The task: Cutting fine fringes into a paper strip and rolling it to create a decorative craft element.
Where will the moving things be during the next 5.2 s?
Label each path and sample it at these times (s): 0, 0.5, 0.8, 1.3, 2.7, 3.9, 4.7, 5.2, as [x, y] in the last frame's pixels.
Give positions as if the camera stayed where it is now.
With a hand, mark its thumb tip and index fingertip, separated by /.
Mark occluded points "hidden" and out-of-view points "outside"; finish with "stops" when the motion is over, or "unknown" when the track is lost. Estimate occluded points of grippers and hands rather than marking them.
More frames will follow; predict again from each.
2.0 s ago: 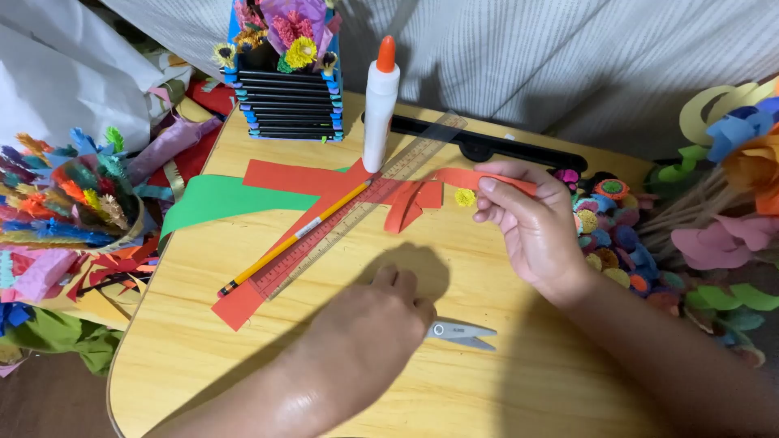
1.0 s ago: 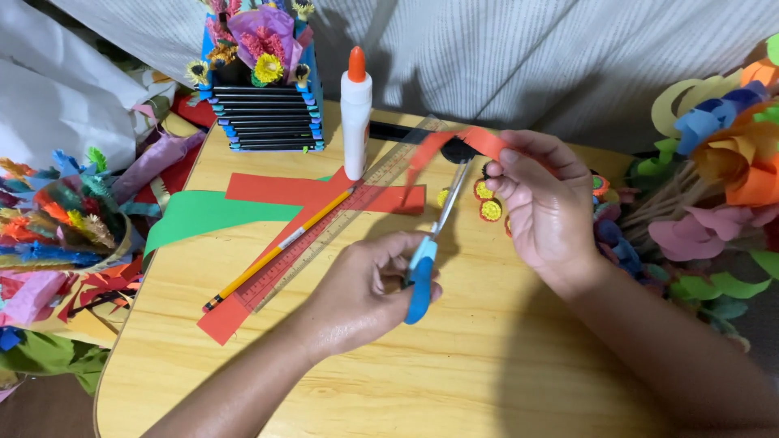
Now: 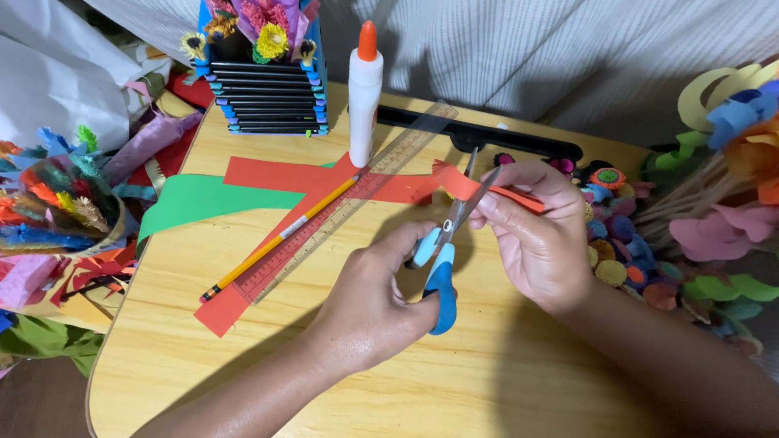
left hand: [431, 294]/[448, 232] [435, 294]/[454, 243] [436, 292]/[457, 244] [443, 293]/[453, 252] [434, 292]/[452, 264] [437, 295]/[454, 261] [445, 296]/[457, 260] [437, 294]/[452, 267]

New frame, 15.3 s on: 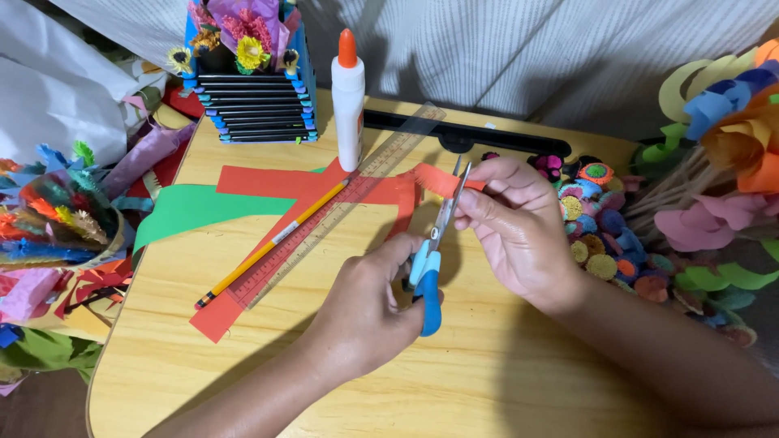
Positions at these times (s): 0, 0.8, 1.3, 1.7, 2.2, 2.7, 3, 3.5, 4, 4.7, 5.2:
left hand: [429, 297]/[438, 269] [423, 296]/[433, 274] [419, 294]/[428, 272] [418, 294]/[429, 273] [412, 290]/[425, 264] [420, 293]/[429, 271] [414, 291]/[425, 265] [417, 294]/[423, 271] [436, 297]/[433, 277] [423, 295]/[429, 277] [424, 296]/[431, 272]

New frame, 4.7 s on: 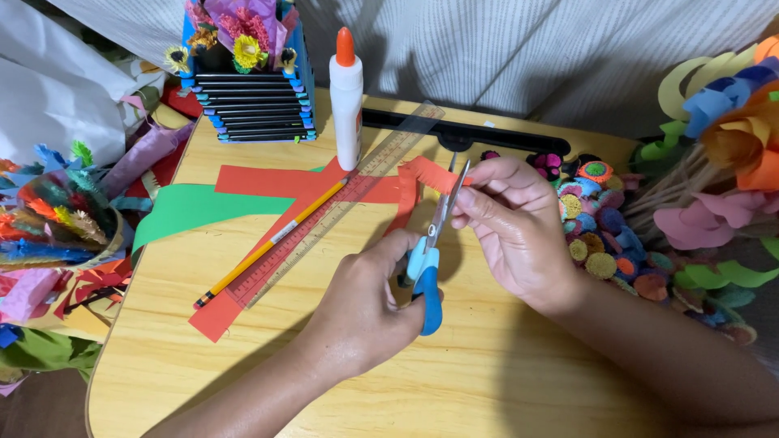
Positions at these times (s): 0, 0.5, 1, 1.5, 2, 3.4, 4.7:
blue-handled scissors: [430, 243] [430, 243] [429, 243] [428, 242] [426, 240] [396, 241] [398, 244]
left hand: [423, 294]/[429, 275] [424, 294]/[431, 271] [419, 294]/[426, 278] [419, 294]/[429, 271] [415, 291]/[420, 278] [360, 288]/[367, 280] [365, 298]/[387, 275]
right hand: [463, 197]/[470, 181] [462, 199]/[467, 186] [462, 196]/[465, 185] [461, 196]/[466, 182] [463, 194]/[467, 181] [442, 216]/[441, 196] [443, 217]/[445, 199]

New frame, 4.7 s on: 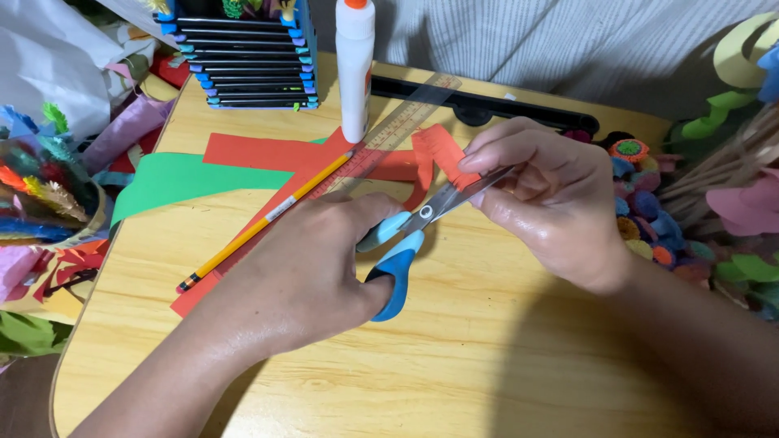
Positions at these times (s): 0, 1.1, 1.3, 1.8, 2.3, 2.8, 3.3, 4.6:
narrow fringed orange paper strip: [430, 142] [428, 137] [426, 137] [428, 133] [430, 130] stops
left hand: [377, 283]/[403, 257] [374, 278]/[390, 267] [372, 279]/[390, 268] [371, 278]/[389, 263] [372, 273]/[390, 263] [369, 271]/[388, 263] [367, 270]/[394, 260] [359, 264]/[389, 258]
right hand: [469, 192]/[474, 169] [469, 192]/[474, 164] [470, 190]/[474, 163] [471, 189]/[473, 160] [472, 188]/[474, 158] [472, 190]/[474, 154] stops

